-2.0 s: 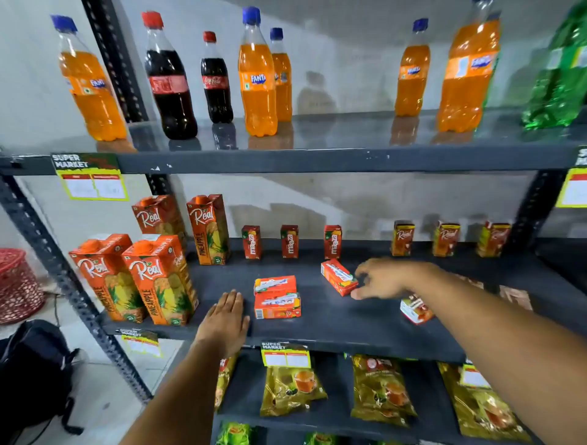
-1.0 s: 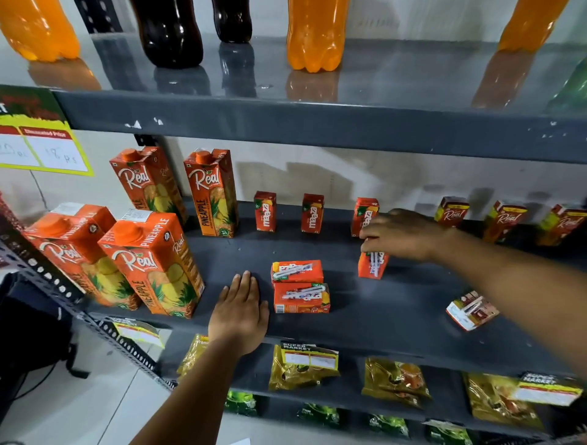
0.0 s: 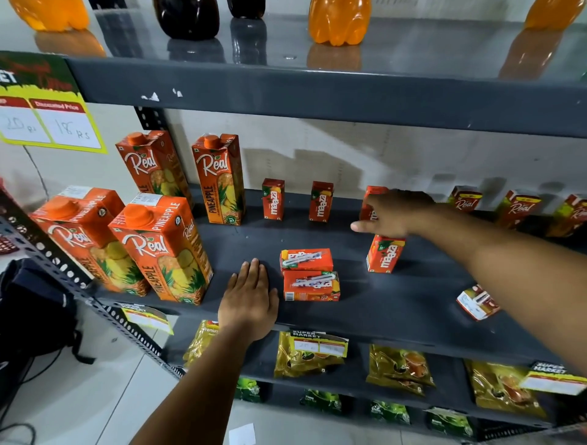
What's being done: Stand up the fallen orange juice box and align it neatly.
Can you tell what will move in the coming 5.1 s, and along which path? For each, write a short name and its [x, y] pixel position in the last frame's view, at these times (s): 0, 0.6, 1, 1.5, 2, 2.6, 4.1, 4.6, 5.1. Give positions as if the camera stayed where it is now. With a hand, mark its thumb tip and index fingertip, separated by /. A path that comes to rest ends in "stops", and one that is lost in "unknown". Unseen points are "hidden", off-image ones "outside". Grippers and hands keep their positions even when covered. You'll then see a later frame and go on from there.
small orange Maaza juice box: [306, 260] [306, 261] [306, 261] [290, 232] [283, 239] stops
small orange Maaza juice box: [311, 285] [311, 285] [311, 285] [311, 285] [311, 285] [311, 285] hidden [333, 255] [332, 250]
right hand: [353, 228]/[370, 213] [317, 268]/[297, 249] [317, 271]/[301, 249] [287, 248]/[294, 227] [264, 219]/[293, 206] [297, 232]/[273, 223] unknown

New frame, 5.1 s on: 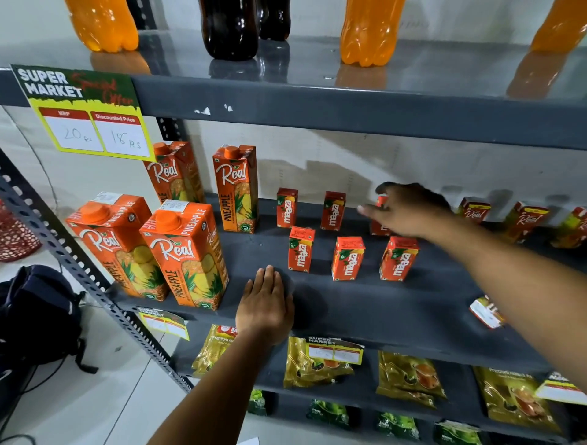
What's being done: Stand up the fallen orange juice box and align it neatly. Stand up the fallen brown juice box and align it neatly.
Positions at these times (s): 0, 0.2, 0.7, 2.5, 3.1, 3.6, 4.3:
small brown Real juice box: [488, 311] [488, 311] [515, 310] [497, 270] stops
small brown Real juice box: [521, 278] [521, 278] [521, 278] [521, 278] [513, 265] [530, 280] [531, 276]
left hand: [290, 290]/[275, 265] [288, 291]/[274, 269] [445, 331]/[425, 304] [457, 331]/[431, 294] [450, 329]/[432, 293] [457, 333]/[430, 294] [458, 332]/[432, 294]
right hand: [362, 207]/[383, 193] [428, 226]/[434, 205] [511, 302]/[477, 283] [522, 253]/[510, 219] [542, 289]/[545, 270] [548, 284]/[524, 265] [534, 266]/[564, 264]

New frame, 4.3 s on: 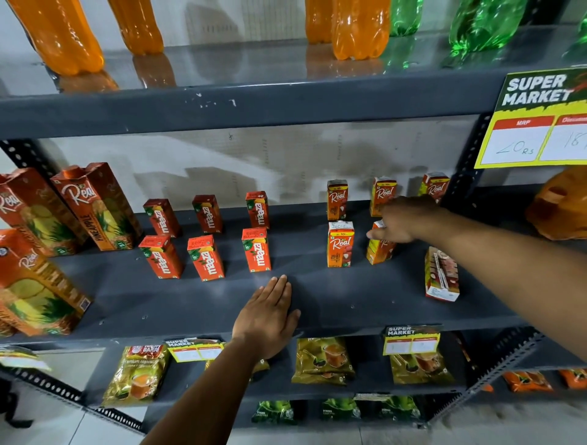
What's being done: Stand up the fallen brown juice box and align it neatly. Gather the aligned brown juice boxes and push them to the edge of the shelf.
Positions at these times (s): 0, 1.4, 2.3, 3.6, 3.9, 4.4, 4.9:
small brown Real juice box: [340, 244] [340, 244] [340, 244] [355, 240] [359, 250] [388, 280] [389, 283]
small brown Real juice box: [381, 244] [384, 241] [384, 241] [383, 241] [387, 249] [420, 280] [421, 283]
small brown Real juice box: [441, 273] [435, 242] [434, 245] [411, 239] [415, 245] [454, 277] [457, 280]
left hand: [298, 308]/[288, 277] [298, 309]/[287, 278] [297, 309]/[288, 278] [369, 266]/[362, 240] [381, 277]/[369, 252] [414, 310]/[391, 280] [416, 311]/[393, 283]
right hand: [366, 234]/[393, 228] [452, 235]/[425, 224] [419, 226]/[452, 228] [400, 262]/[398, 234] [400, 275]/[400, 252] [433, 305]/[426, 276] [435, 309]/[428, 278]

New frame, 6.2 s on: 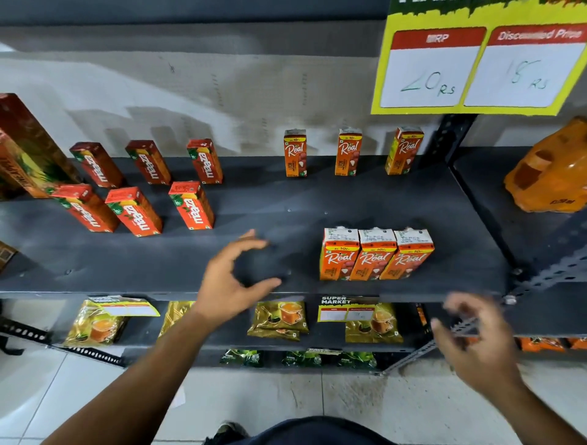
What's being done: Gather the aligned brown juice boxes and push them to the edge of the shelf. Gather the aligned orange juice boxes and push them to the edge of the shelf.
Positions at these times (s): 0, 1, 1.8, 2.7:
small orange Maaza juice box: [193, 205] [174, 210] [153, 247] [150, 251]
small orange Maaza juice box: [85, 208] [102, 210] [71, 248] [67, 251]
small orange Maaza juice box: [135, 211] [138, 212] [110, 249] [106, 253]
left hand: [280, 281]/[267, 244] [125, 233]/[119, 207] [100, 278]/[92, 241] [96, 280]/[87, 244]
right hand: [435, 323]/[443, 293] [150, 236]/[153, 209] [125, 276]/[126, 242] [117, 280]/[125, 247]

